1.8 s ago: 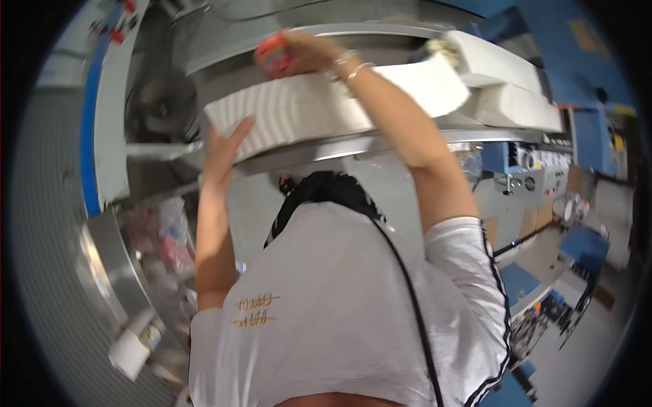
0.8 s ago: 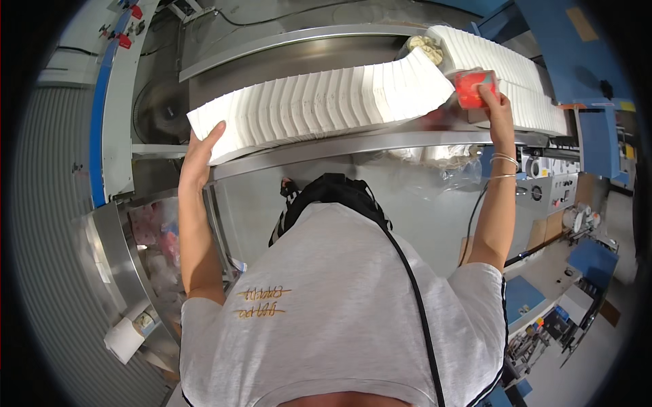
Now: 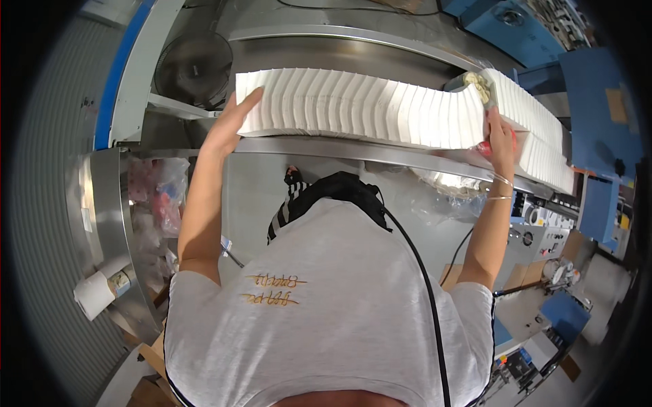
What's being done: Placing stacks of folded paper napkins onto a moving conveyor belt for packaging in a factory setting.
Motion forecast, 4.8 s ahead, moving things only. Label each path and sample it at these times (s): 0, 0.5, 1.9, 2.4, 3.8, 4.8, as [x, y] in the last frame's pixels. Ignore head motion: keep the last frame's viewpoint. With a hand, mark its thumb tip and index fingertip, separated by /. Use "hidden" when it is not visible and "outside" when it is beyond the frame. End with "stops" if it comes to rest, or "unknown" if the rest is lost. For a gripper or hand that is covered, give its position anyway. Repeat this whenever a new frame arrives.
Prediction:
long row of folded white napkins: [362, 107] [362, 105] [170, 107] [112, 205] [117, 201] [109, 212]
left hand: [259, 93]/[252, 88] [262, 82]/[261, 83] [161, 160]/[150, 144] [115, 250]/[123, 250] [101, 151]/[112, 139] [108, 146]/[91, 169]
right hand: [492, 108]/[483, 115] [485, 118]/[466, 122] [268, 27]/[272, 9] [97, 158]/[98, 157] [120, 266]/[124, 275] [112, 153]/[107, 162]

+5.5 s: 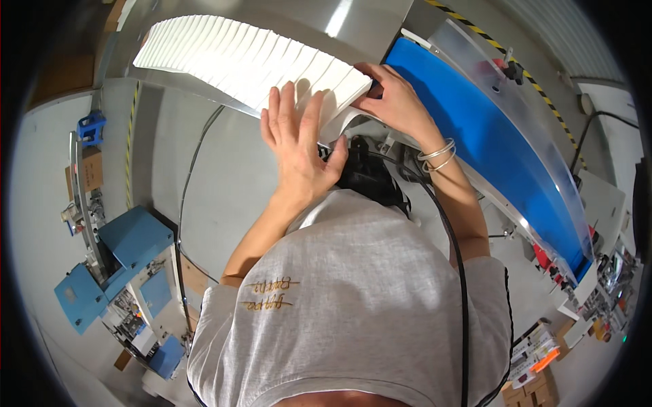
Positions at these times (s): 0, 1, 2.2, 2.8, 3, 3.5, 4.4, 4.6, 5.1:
long row of folded white napkins: [250, 63] [249, 61] [237, 55] stops
small white napkin stack: hidden hidden [350, 108] [461, 104] [492, 129] [542, 196] [575, 259] [575, 259] hidden
small white napkin stack: hidden hidden hidden hidden hidden hidden [480, 126] [578, 256] [578, 256]
small white napkin stack: hidden hidden hidden hidden hidden hidden hidden [337, 85] [460, 110]
left hand: [339, 140]/[319, 94] [331, 122]/[332, 93] [326, 127]/[349, 114] [312, 108]/[314, 80] [309, 106]/[312, 79] [312, 107]/[322, 84] [303, 107]/[312, 88] [305, 108]/[316, 93] [298, 98]/[300, 76]
right hand: [352, 101]/[359, 67] [363, 108]/[365, 67] [373, 117]/[369, 89] [481, 93]/[481, 102] [514, 123]/[508, 131] [540, 170]/[550, 171] [491, 117]/[506, 127] [431, 108]/[457, 80] [486, 104]/[487, 114]

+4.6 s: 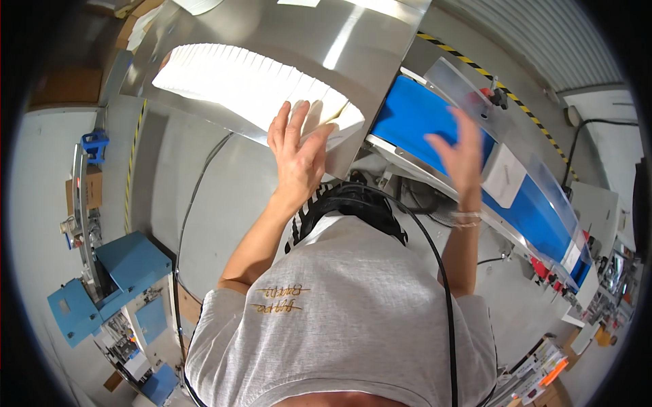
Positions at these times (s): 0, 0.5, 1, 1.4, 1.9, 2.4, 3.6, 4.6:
small white napkin stack: [348, 119] [454, 138] [572, 225] [572, 225] [572, 225] [572, 225] hidden hidden
small white napkin stack: hidden hidden [343, 117] [435, 126] [512, 175] [512, 175] [512, 175] hidden
small white napkin stack: hidden hidden hidden hidden [329, 102] [324, 101] [471, 154] [550, 227]
left hand: [319, 140]/[330, 126] [313, 131]/[317, 110] [313, 133]/[323, 122] [305, 126]/[308, 107] [306, 130]/[317, 117] [308, 131]/[314, 110] [304, 123]/[301, 98] [307, 129]/[317, 117]
right hand: [429, 139]/[450, 111] [477, 131]/[478, 141] [360, 134]/[359, 99] [454, 121]/[456, 126] [345, 127]/[344, 98] [345, 113]/[348, 98] [459, 126]/[480, 117] [334, 125]/[333, 94]

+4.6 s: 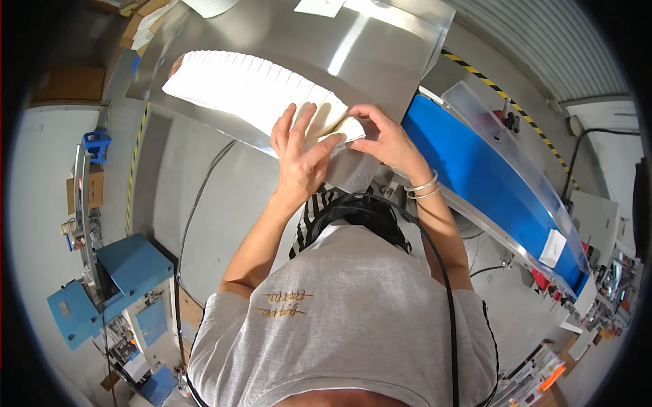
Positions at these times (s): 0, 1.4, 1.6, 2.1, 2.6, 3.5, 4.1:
small white napkin stack: [348, 130] [535, 229] [535, 229] [535, 229] [535, 229] hidden hidden
small white napkin stack: hidden [411, 136] [468, 161] [564, 263] stops
small white napkin stack: hidden hidden hidden [307, 118] [472, 164] [539, 230] [539, 230]
small white napkin stack: hidden hidden hidden hidden hidden [323, 106] [459, 152]
left hand: [326, 146]/[338, 136] [306, 129]/[307, 110] [309, 130]/[315, 114] [316, 132]/[318, 119] [304, 125]/[311, 112] [298, 123]/[306, 111] [291, 117]/[296, 100]
right hand: [352, 143]/[352, 112] [434, 130]/[435, 129] [480, 154]/[497, 153] [356, 130]/[354, 107] [455, 139]/[475, 126] [372, 125]/[382, 94] [476, 152]/[487, 158]

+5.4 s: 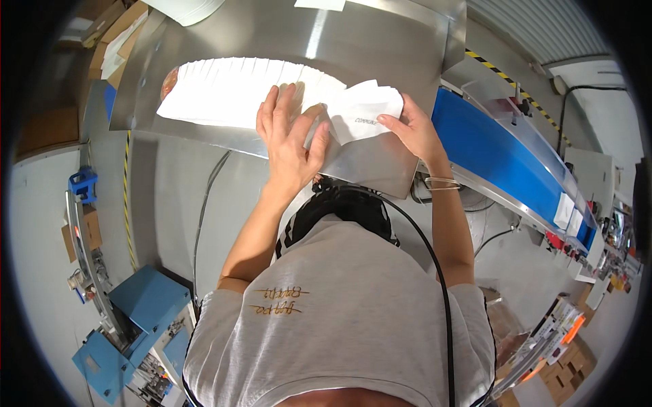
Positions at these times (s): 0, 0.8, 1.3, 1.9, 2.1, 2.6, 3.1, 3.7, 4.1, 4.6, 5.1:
long row of folded white napkins: [249, 93] [249, 93] [249, 93] [249, 93] [249, 93] [249, 93] [249, 93] [266, 96] [331, 129] [320, 122] [304, 120]
can with red patterned lid: [169, 82] [169, 82] [169, 82] [169, 82] [169, 82] [169, 82] [169, 82] [195, 76] [255, 90] [251, 99] [251, 99]
small white napkin stack: [365, 112] [439, 128] [515, 159] [557, 199] [557, 199] [557, 199] [557, 199] hidden hidden hidden hidden
small white napkin stack: hidden hidden hidden hidden hidden [341, 116] [498, 154] [538, 196] [538, 196] [538, 196] hidden
left hand: [327, 126]/[320, 112] [300, 117]/[301, 91] [296, 114]/[301, 90] [296, 120]/[307, 98] [304, 123]/[315, 106] [312, 128]/[310, 111] [293, 121]/[285, 99] [193, 75]/[194, 65] [248, 89]/[239, 76] [403, 176]/[405, 150] [393, 172]/[403, 155]
right hand: [380, 117]/[382, 95] [448, 121]/[450, 118] [510, 171]/[527, 175] [499, 140]/[520, 146] [388, 120]/[400, 93] [360, 119]/[359, 103] [479, 124]/[498, 119] [332, 100]/[340, 73] [401, 155]/[403, 118] [411, 146]/[409, 121] [414, 150]/[413, 122]

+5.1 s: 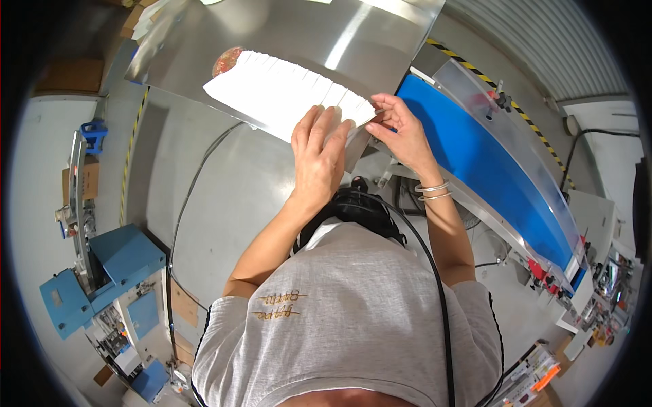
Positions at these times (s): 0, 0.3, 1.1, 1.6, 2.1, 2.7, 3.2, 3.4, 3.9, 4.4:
small white napkin stack: hidden [375, 114] [423, 132] [555, 231] [555, 231] [555, 231] [555, 231] hidden hidden hidden
small white napkin stack: hidden hidden hidden [354, 118] [415, 128] [537, 206] [537, 206] [537, 206] [537, 206] hidden
small white napkin stack: hidden hidden hidden hidden hidden [349, 117] [351, 123] [350, 121] [434, 130] [484, 161]
left hand: [340, 141]/[348, 123] [337, 144]/[351, 132] [331, 140]/[335, 119] [325, 144]/[340, 126] [324, 134]/[325, 114] [319, 138]/[331, 121] [323, 142]/[334, 127] [324, 140]/[335, 128] [313, 128]/[313, 108] [309, 130]/[316, 113]
right hand: [368, 127]/[371, 99] [365, 132]/[364, 105] [450, 130]/[451, 128] [419, 139]/[430, 110] [443, 124]/[443, 120] [368, 130]/[370, 94] [354, 138]/[355, 103] [349, 135]/[347, 102] [452, 130]/[455, 132] [387, 128]/[398, 94]

